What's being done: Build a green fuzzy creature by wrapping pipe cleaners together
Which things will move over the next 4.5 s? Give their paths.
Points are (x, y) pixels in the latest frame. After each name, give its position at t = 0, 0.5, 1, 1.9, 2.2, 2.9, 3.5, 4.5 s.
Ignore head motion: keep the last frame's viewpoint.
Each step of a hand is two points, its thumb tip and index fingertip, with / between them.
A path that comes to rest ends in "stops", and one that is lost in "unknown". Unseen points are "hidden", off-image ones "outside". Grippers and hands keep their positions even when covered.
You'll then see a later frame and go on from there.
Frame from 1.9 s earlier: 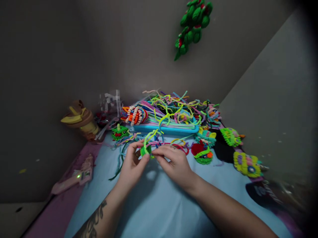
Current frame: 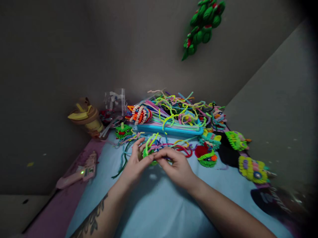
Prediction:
green woven pipe cleaner piece with multicolored stems: (149, 153) (149, 156) (148, 155) (156, 164) (159, 167) (153, 159) (157, 160) (159, 159)
left hand: (153, 154)/(146, 139) (149, 166)/(147, 141) (151, 154)/(150, 142) (164, 172)/(163, 155) (167, 173)/(168, 158) (154, 155)/(156, 152) (159, 160)/(161, 153) (158, 162)/(161, 150)
right hand: (158, 157)/(154, 159) (159, 162)/(153, 166) (161, 169)/(162, 168) (165, 160)/(164, 161) (165, 157)/(166, 161) (177, 142)/(170, 137) (174, 144)/(169, 144) (166, 160)/(158, 157)

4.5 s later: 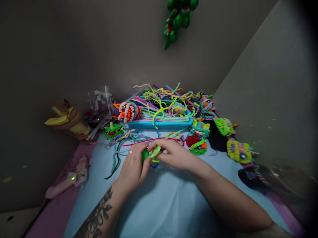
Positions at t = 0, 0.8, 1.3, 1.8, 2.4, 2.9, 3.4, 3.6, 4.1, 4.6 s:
green woven pipe cleaner piece with multicolored stems: (149, 155) (143, 153) (142, 155) (149, 157) (143, 153) (144, 151) (144, 153) (146, 151) stops
left hand: (148, 159)/(150, 146) (145, 151)/(144, 144) (142, 149)/(142, 145) (150, 159)/(148, 154) (144, 152)/(141, 151) (145, 151)/(142, 148) (147, 155)/(144, 148) (146, 154)/(143, 147) (146, 152)/(145, 147) (146, 155)/(143, 149)
right hand: (155, 156)/(148, 153) (151, 154)/(144, 135) (150, 153)/(146, 155) (158, 147)/(152, 151) (165, 145)/(164, 146) (154, 148)/(148, 147) (152, 150)/(144, 150) (155, 143)/(150, 142) (156, 148)/(158, 155) (154, 145)/(153, 144)

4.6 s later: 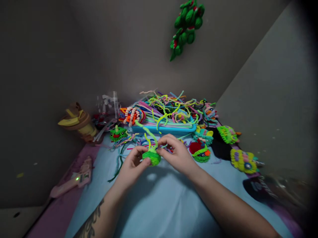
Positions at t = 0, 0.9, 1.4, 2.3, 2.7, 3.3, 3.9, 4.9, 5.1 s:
green woven pipe cleaner piece with multicolored stems: (152, 156) (151, 156) (154, 156) (155, 159) (154, 161) (156, 167) (147, 155) (152, 152) (163, 146)
left hand: (150, 158)/(148, 153) (151, 159)/(152, 157) (153, 159)/(156, 161) (150, 158)/(149, 154) (149, 156)/(149, 160) (152, 157)/(152, 165) (141, 149)/(141, 153) unknown
right hand: (158, 149)/(158, 148) (155, 152)/(158, 157) (152, 156)/(157, 161) (154, 150)/(156, 155) (152, 152)/(154, 157) (151, 154)/(152, 158) (151, 150)/(152, 149) (157, 144)/(157, 149) (171, 137)/(169, 140)

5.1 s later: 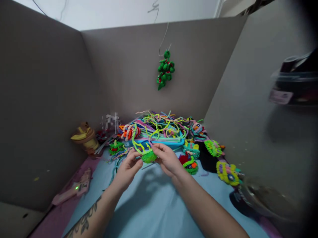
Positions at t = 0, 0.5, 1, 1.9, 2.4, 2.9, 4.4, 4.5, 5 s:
green woven pipe cleaner piece with multicolored stems: (149, 155) (169, 114) (174, 123) (179, 126) (168, 133) (165, 134) (160, 124) stops
left hand: (143, 160)/(144, 157) (166, 118)/(164, 118) (170, 126)/(172, 127) (161, 115)/(163, 113) (155, 131)/(156, 127) (158, 127)/(162, 123) (165, 124)/(160, 118) (164, 123)/(159, 117) (166, 129)/(162, 117)
right hand: (152, 147)/(153, 151) (190, 114)/(188, 113) (180, 119)/(177, 120) (181, 124)/(182, 125) (171, 132)/(173, 134) (167, 134)/(169, 136) (166, 123)/(169, 124) (166, 124)/(170, 123) (170, 124)/(170, 124)

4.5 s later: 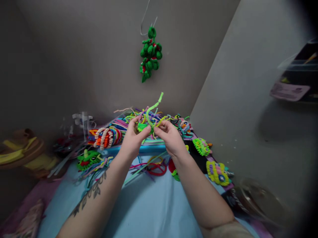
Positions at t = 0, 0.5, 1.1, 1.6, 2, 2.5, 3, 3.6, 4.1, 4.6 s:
green woven pipe cleaner piece with multicolored stems: (145, 127) (147, 129) (148, 131) (151, 131) (149, 131) (148, 133) (149, 134) (148, 134) (147, 137) (146, 134)
left hand: (151, 127)/(144, 118) (154, 133)/(149, 118) (151, 137)/(149, 121) (151, 131)/(151, 128) (150, 129)/(151, 136) (153, 131)/(151, 139) (151, 133)/(148, 142) (151, 131)/(151, 135) (150, 134)/(151, 137) (149, 132)/(151, 136)
right hand: (154, 127)/(158, 126) (159, 127)/(159, 127) (156, 127)/(159, 129) (160, 126)/(162, 126) (158, 132)/(155, 133) (158, 131)/(155, 129) (160, 129)/(154, 129) (155, 130)/(153, 128) (159, 130)/(157, 133) (152, 131)/(153, 125)

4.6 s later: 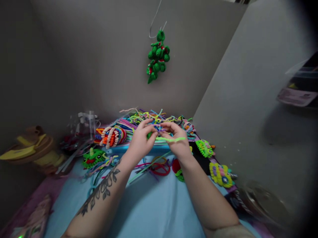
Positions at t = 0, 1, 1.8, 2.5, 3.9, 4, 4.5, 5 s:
green woven pipe cleaner piece with multicolored stems: (153, 134) (155, 128) (154, 129) (152, 127) stops
left hand: (155, 132)/(158, 136) (162, 135)/(155, 115) (154, 135)/(157, 120) (151, 134)/(155, 117) (155, 132)/(158, 133) (154, 131)/(157, 133) (159, 133)/(160, 132) (158, 132)/(158, 133)
right hand: (159, 131)/(159, 126) (170, 127)/(174, 127) (168, 131)/(172, 130) (165, 133)/(169, 131) (166, 129)/(175, 125) (166, 129)/(176, 125) (164, 130)/(172, 128) (162, 130)/(168, 128)

